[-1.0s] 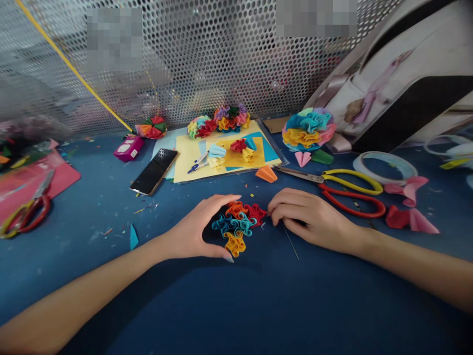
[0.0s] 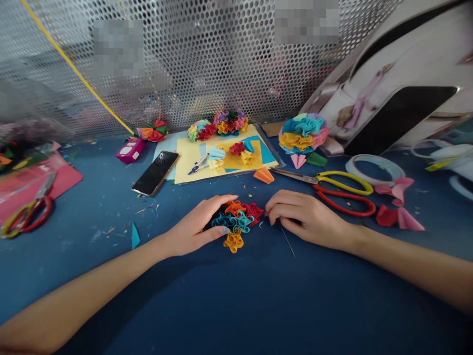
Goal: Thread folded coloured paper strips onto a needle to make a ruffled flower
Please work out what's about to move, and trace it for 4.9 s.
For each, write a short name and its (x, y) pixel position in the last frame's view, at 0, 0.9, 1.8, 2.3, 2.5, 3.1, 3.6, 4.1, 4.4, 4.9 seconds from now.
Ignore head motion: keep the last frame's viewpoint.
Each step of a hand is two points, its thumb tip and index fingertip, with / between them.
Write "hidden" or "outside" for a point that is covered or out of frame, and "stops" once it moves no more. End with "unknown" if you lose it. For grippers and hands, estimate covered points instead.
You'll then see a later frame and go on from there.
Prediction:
multicoloured ruffled paper flower cluster: (235, 222) (232, 225) (235, 222) (234, 223) (234, 222) (234, 227) (230, 222) (229, 224) (228, 257) (227, 243)
pale yellow folded paper piece: (215, 165) (215, 165) (215, 165) (215, 165) (215, 165) (216, 165) (222, 153) (270, 220) (278, 232) (262, 245)
light blue folded paper piece: (216, 155) (216, 155) (225, 150) (231, 162) hidden hidden hidden (230, 173) stops
left hand: (229, 228)/(237, 197) (208, 211)/(226, 208) (212, 210)/(227, 205) (215, 208)/(227, 205) (214, 209)/(227, 205) (239, 270)/(232, 189) (229, 236)/(223, 182) (229, 236)/(226, 185) (222, 263)/(246, 215) (227, 248)/(240, 201)
right hand: (279, 212)/(274, 226) (265, 201)/(258, 212) (227, 154)/(221, 150) (233, 155)/(229, 157) (222, 161)/(212, 155) (223, 172)/(213, 168) (225, 166)/(210, 156) (275, 240)/(256, 228) (285, 256)/(273, 240) (265, 260)/(258, 246)

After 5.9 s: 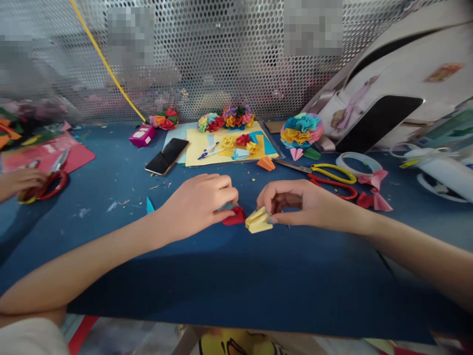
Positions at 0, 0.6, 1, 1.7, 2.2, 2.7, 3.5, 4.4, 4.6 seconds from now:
pale yellow folded paper piece: (259, 221) (261, 219) (248, 222) (244, 228) (244, 230) (244, 231) (239, 235) stops
left hand: (232, 210)/(229, 207) (224, 206)/(222, 209) (229, 211)/(228, 218) (235, 218)/(235, 218) (235, 219)/(237, 221) (235, 220)/(236, 219) (233, 220)/(230, 222) (232, 220)/(232, 217) (233, 218)/(233, 217)
right hand: (266, 222)/(270, 215) (266, 218)/(269, 202) (251, 216)/(253, 210) (247, 219)/(250, 216) (251, 213)/(244, 214) (252, 211)/(247, 210) (250, 221)/(249, 224) (249, 212)/(246, 212) (247, 212)/(246, 214)

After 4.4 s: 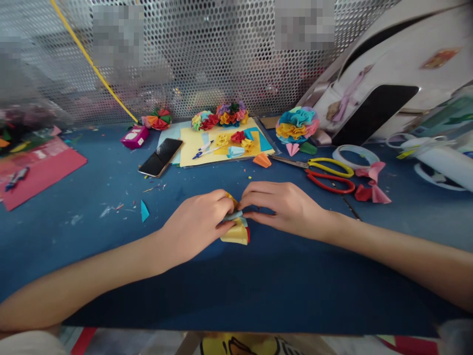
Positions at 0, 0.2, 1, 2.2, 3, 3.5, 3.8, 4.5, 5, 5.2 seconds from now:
left hand: (228, 220)/(229, 217) (229, 219)/(229, 217) (227, 214)/(230, 219) (226, 213)/(227, 218) (228, 211)/(231, 219) (231, 218)/(228, 219) (226, 215)/(230, 221) (229, 213)/(230, 220) (227, 208)/(241, 206) (229, 207)/(242, 213)

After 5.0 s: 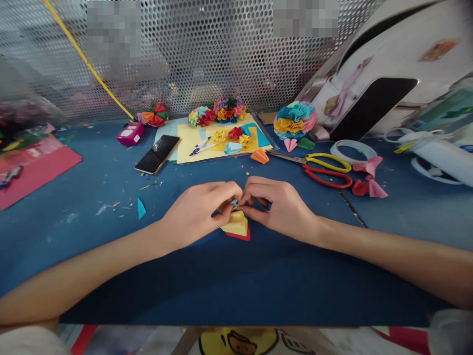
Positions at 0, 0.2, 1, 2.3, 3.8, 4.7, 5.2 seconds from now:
pale yellow folded paper piece: (236, 223) (236, 223) (237, 223) (240, 226) (242, 228) stops
left hand: (223, 205)/(237, 203) (224, 203)/(238, 209) (231, 205)/(233, 212) (231, 214)/(234, 212) (235, 212)/(236, 217) (236, 208)/(239, 217) (236, 218)/(236, 219)
right hand: (243, 205)/(242, 209) (244, 205)/(246, 208) (242, 204)/(243, 209) (247, 206)/(244, 209) (245, 207)/(248, 213) (243, 209)/(253, 213) (245, 207)/(248, 208)

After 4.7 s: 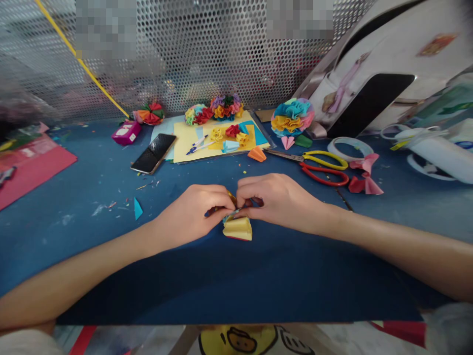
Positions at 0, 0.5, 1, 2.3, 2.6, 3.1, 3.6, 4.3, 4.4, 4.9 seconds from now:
pale yellow folded paper piece: (238, 229) (239, 230) (236, 225) (237, 222) (236, 220) (236, 222) (236, 221) (233, 222) (231, 222) (235, 218)
left hand: (232, 207)/(236, 217) (232, 217)/(233, 218) (227, 214)/(229, 216) (226, 211)/(231, 200) (228, 208)/(230, 187) (230, 208)/(232, 193) (225, 206)/(236, 192) (226, 205)/(237, 183) (226, 204)/(237, 182) (233, 202)/(231, 188)
right hand: (240, 209)/(250, 212) (242, 206)/(244, 207) (238, 205)/(240, 211) (238, 203)/(240, 205) (241, 202)/(241, 206) (236, 201)/(237, 205) (237, 203)/(238, 206) (234, 204)/(235, 203) (233, 207)/(234, 204) (238, 199)/(243, 207)

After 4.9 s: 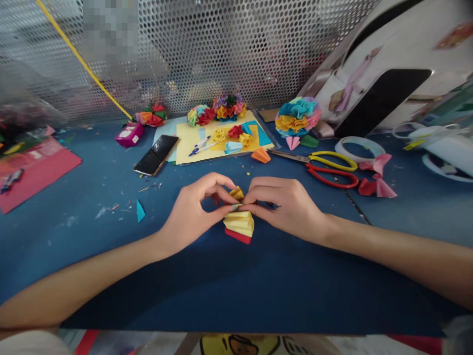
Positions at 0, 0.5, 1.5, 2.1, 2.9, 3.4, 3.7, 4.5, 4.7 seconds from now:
long threaded needle: hidden hidden (282, 212) (295, 218) (284, 203) (260, 212) hidden hidden hidden
left hand: (237, 206)/(235, 192) (234, 208)/(230, 197) (230, 211)/(242, 210) (232, 213)/(241, 217) (234, 210)/(241, 214) (229, 211)/(241, 215) (233, 212)/(241, 215) (235, 211)/(234, 213) (237, 211)/(238, 213)
right hand: (242, 203)/(247, 212) (241, 209)/(249, 215) (272, 192)/(263, 194) (293, 199)/(289, 205) (302, 188)/(294, 194) (283, 204)/(272, 210) (261, 205)/(258, 209) (264, 200)/(255, 203) (262, 200)/(256, 202)

